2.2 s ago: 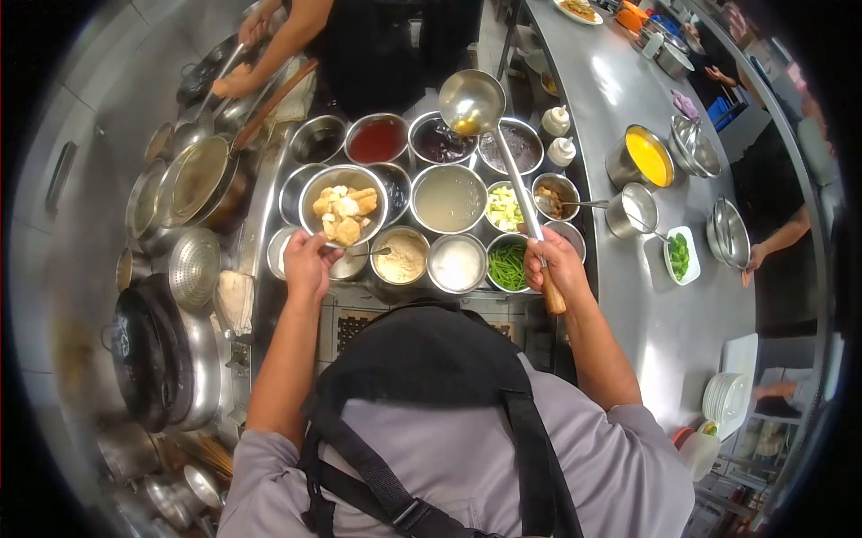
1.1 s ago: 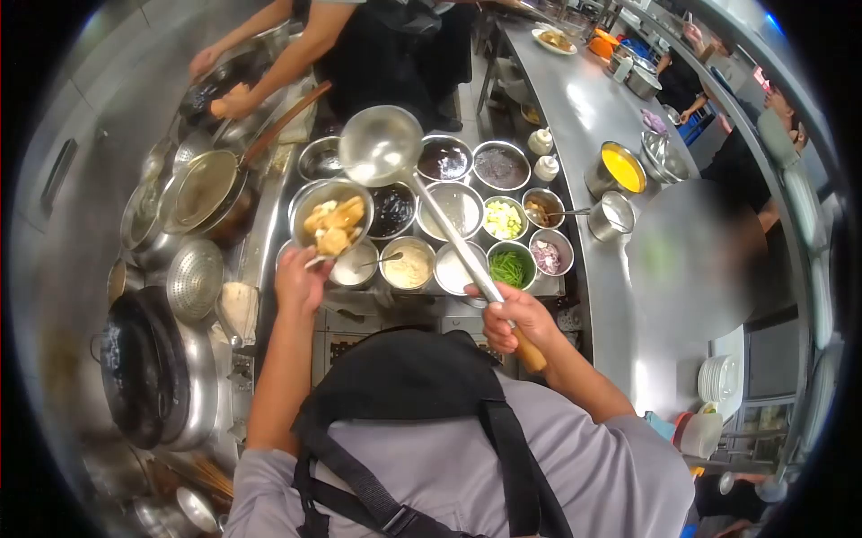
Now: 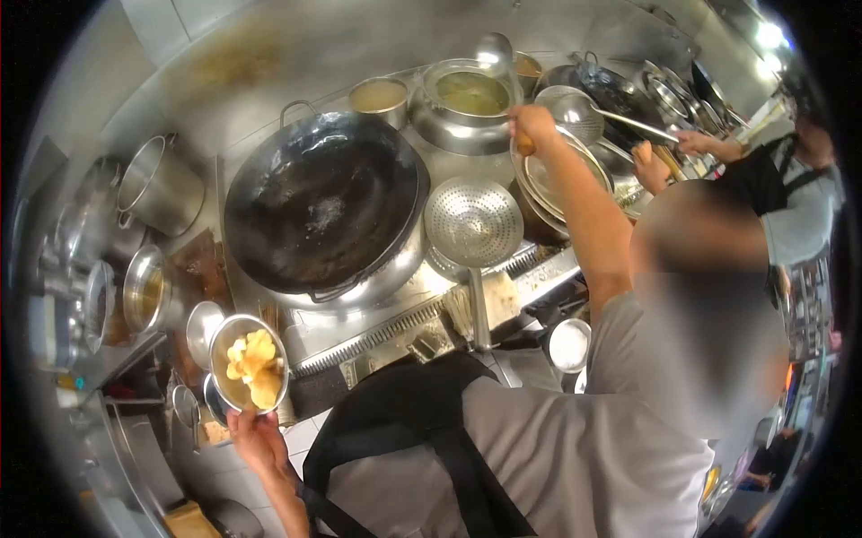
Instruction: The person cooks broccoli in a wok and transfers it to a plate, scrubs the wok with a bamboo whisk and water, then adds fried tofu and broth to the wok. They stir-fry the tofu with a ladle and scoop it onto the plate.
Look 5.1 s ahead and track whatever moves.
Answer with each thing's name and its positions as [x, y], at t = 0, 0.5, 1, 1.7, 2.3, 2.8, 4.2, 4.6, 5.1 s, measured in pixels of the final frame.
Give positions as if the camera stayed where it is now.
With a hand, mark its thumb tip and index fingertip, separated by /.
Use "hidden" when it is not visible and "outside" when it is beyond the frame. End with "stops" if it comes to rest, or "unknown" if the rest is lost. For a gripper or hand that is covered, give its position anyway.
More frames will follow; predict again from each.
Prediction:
long steel ladle with wooden handle: [504, 75] [509, 75] [508, 71] [504, 74] [513, 43] [516, 42] [505, 71] [392, 180] [425, 219]
small steel tofu bowl: [249, 364] [265, 359] [267, 357] [262, 360] [262, 359] [264, 360] [281, 311] [306, 214] [304, 207]
fried tofu pieces: [255, 367] [273, 360] [273, 359] [269, 361] [271, 359] [272, 360] [288, 315] [305, 221] [302, 214]
left hand: [248, 406]/[241, 398] [266, 403]/[257, 396] [267, 404]/[261, 395] [261, 405]/[256, 401] [262, 403]/[253, 396] [263, 405]/[254, 397] [270, 358]/[265, 355] [293, 235]/[289, 234] [291, 222]/[288, 218]
right hand: [508, 113]/[509, 121] [512, 84]/[514, 86] [522, 75]/[525, 77] [514, 76]/[520, 80] [522, 44]/[525, 44] [528, 41]/[530, 43] [519, 85]/[513, 90] [456, 201]/[422, 213] [464, 331]/[464, 299]

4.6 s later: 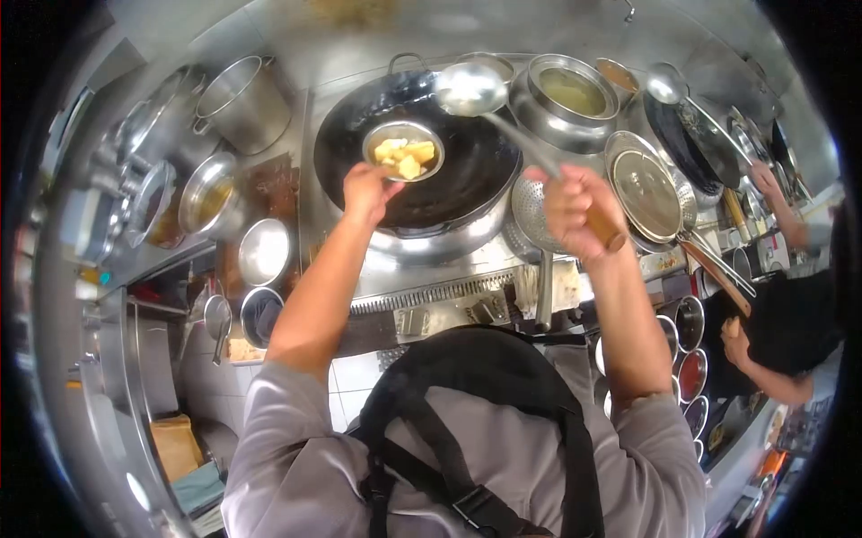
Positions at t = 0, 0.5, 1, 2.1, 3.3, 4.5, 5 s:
long steel ladle with wooden handle: [512, 133] [526, 182] [556, 267] [560, 266] [454, 174] [627, 78] [622, 77]
small steel tofu bowl: [403, 152] [395, 148] [407, 72] [365, 110] [308, 157] [382, 136] [374, 162]
fried tofu pieces: [404, 156] [399, 151] [429, 149] [429, 149] [391, 170] [408, 168] [408, 168]
left hand: [385, 168]/[381, 167] [382, 158]/[380, 154] [365, 82]/[369, 75] [340, 128]/[336, 138] [305, 173]/[303, 183] [334, 175]/[331, 183] [331, 199]/[327, 205]
right hand: [566, 169]/[533, 171] [538, 298]/[544, 267] [553, 329]/[544, 328] [555, 339]/[551, 341] [492, 221]/[489, 207] [632, 79]/[634, 81] [627, 81]/[627, 83]

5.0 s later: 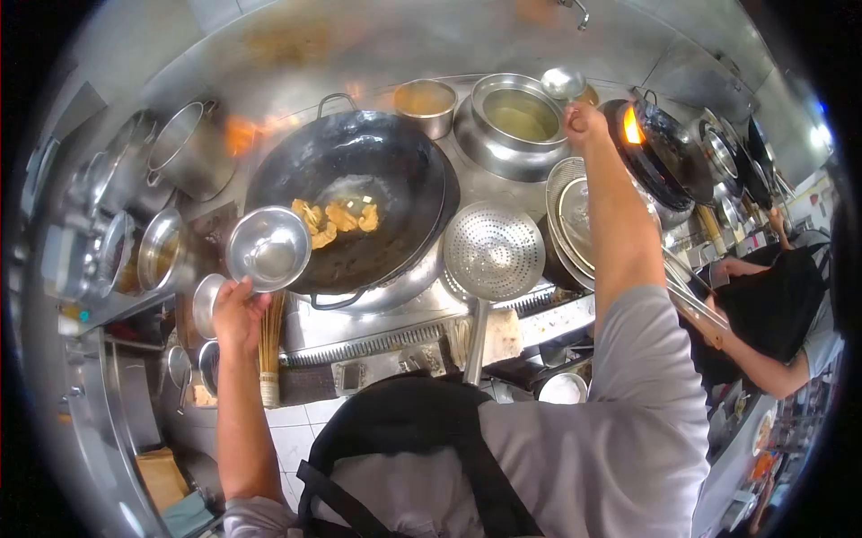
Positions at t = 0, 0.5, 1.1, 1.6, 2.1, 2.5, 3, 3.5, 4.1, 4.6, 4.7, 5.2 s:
long steel ladle with wooden handle: [568, 97] [403, 187] [404, 292] [529, 505] outside outside [496, 434] [389, 217] [377, 246] [419, 261] [415, 293] [377, 307]
small steel tofu bowl: [268, 249] [293, 218] [236, 219] [229, 218] outside outside hidden hidden hidden hidden hidden hidden
fried tofu pieces: [334, 221] [334, 221] [334, 221] [334, 221] [334, 221] [334, 221] [334, 221] [334, 221] [340, 231] [343, 235] [332, 250] [314, 178]
large black wok: [350, 203] [350, 203] [350, 203] [350, 203] [350, 203] [350, 203] [350, 203] [350, 203] [350, 203] [345, 204] [345, 206] [341, 257]
left hand: [245, 278]/[242, 284] [297, 210]/[297, 210] [264, 193]/[264, 186] [228, 219]/[222, 214] outside outside outside outside outside/[382, 530] [360, 305]/[347, 302] [359, 311]/[347, 314] [337, 388]/[328, 389]
right hand: [574, 101]/[574, 103] [456, 210]/[456, 219] [434, 389]/[443, 353] outside/[494, 532] outside outside [485, 518]/[489, 481] [422, 277]/[423, 256] [458, 264]/[428, 242] [478, 346]/[474, 304] [488, 371]/[480, 326] [427, 378]/[421, 335]

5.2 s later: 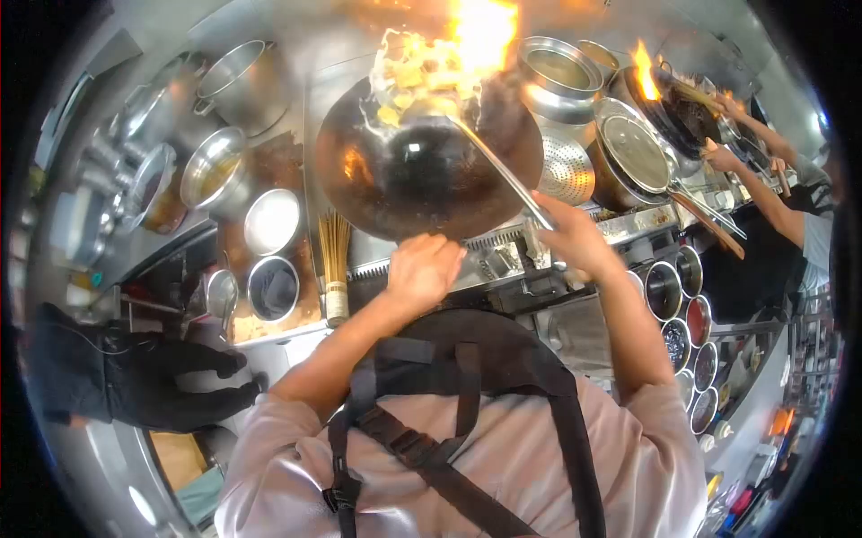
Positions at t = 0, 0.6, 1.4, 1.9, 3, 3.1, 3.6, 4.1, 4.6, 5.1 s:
long steel ladle with wooden handle: [498, 168] [525, 128] [299, 237] [295, 246] [291, 246] [289, 246] [407, 144] [469, 126] [492, 122] [496, 138]
fried tofu pieces: [418, 78] [425, 108] [414, 121] [414, 121] [414, 121] [414, 121] [414, 121] [411, 119] [408, 133] [415, 137]
large black wok: [427, 159] [422, 122] stops
dark gray folded cloth: [272, 288] [272, 288] [272, 288] [272, 288] [272, 288] [272, 288] [272, 280] [321, 265] [426, 237] [433, 181]
left hand: [462, 247]/[449, 251] [464, 184]/[455, 187] [265, 255]/[264, 253] [268, 248]/[264, 244] [267, 247]/[261, 240] [265, 249]/[261, 242] [283, 287]/[264, 267] [293, 266]/[324, 236] [393, 227]/[414, 222] [423, 167]/[427, 170]
right hand: [545, 233]/[537, 194] [565, 215]/[566, 182] [361, 276]/[351, 248] [349, 291]/[342, 264] [339, 276]/[339, 263] [342, 266]/[340, 257] [466, 187]/[451, 178] [499, 180]/[496, 162] [534, 168]/[522, 145] [548, 209]/[540, 172]

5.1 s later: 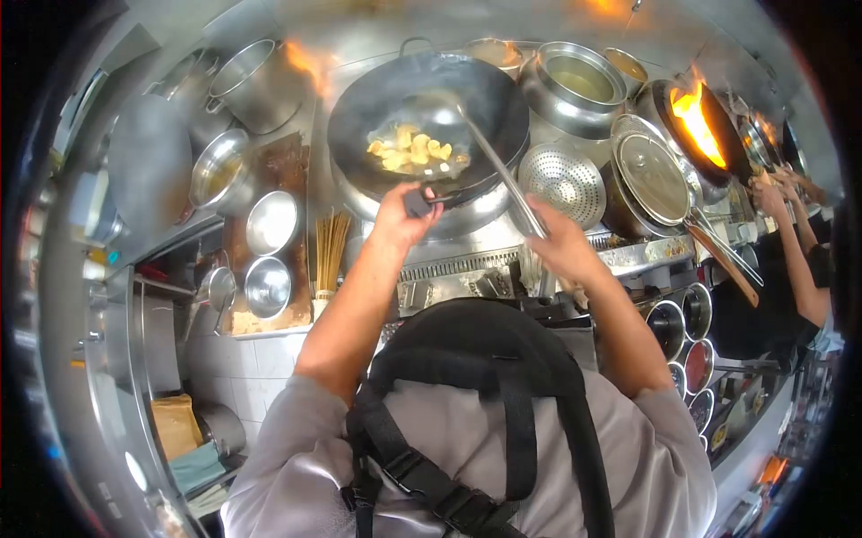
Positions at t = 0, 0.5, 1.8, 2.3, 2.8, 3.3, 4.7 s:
long steel ladle with wooden handle: [489, 159] [478, 166] [481, 209] [484, 211] [470, 169] [471, 170] [493, 234]
fried tofu pieces: [411, 149] [423, 88] [420, 136] [421, 129] [417, 85] [424, 92] [437, 149]
large black wok: [428, 129] [425, 150] [427, 137] [425, 134] [422, 156] [423, 145] [425, 149]
dark gray folded cloth: [418, 203] [408, 269] [403, 218] [403, 215] [404, 275] [407, 271] [399, 237]
left hand: [413, 184]/[419, 187] [412, 241]/[407, 239] [403, 198]/[402, 200] [402, 197]/[401, 197] [406, 244]/[404, 243] [407, 243]/[405, 244] [398, 213]/[398, 215]
right hand: [540, 241]/[536, 199] [530, 254]/[521, 207] [546, 288]/[535, 241] [535, 311]/[534, 263] [527, 258]/[520, 212] [522, 255]/[517, 212] [558, 320]/[548, 270]

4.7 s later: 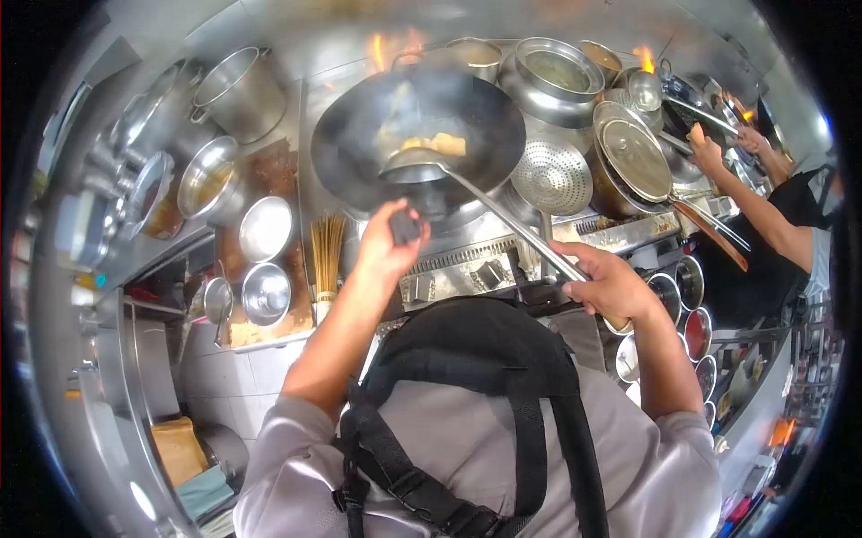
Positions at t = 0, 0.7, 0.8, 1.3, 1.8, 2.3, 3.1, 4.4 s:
long steel ladle with wooden handle: [498, 215] [483, 162] [495, 179] [486, 173] [475, 159] [470, 160] [484, 182] [500, 147]
fried tofu pieces: [431, 143] [412, 87] [412, 111] [413, 92] [417, 96] [418, 84] [409, 133] [408, 125]
large black wok: [418, 144] [419, 168] [419, 165] [418, 171] [416, 159] [416, 153] [416, 134] [417, 156]
dark gray folded cloth: [404, 226] [410, 291] [400, 284] [407, 299] [411, 279] [410, 271] [406, 206] [401, 264]
left hand: [401, 203]/[401, 206] [409, 253]/[403, 255] [401, 248]/[397, 250] [405, 261]/[399, 264] [406, 244]/[404, 245] [408, 239]/[404, 242] [402, 191]/[403, 195] [401, 231]/[400, 231]
right hand: [568, 290]/[553, 245] [544, 236]/[532, 192] [569, 258]/[554, 213] [546, 251]/[535, 206] [536, 237]/[522, 196] [528, 236]/[515, 195] [553, 247]/[535, 208] [541, 245]/[537, 205]

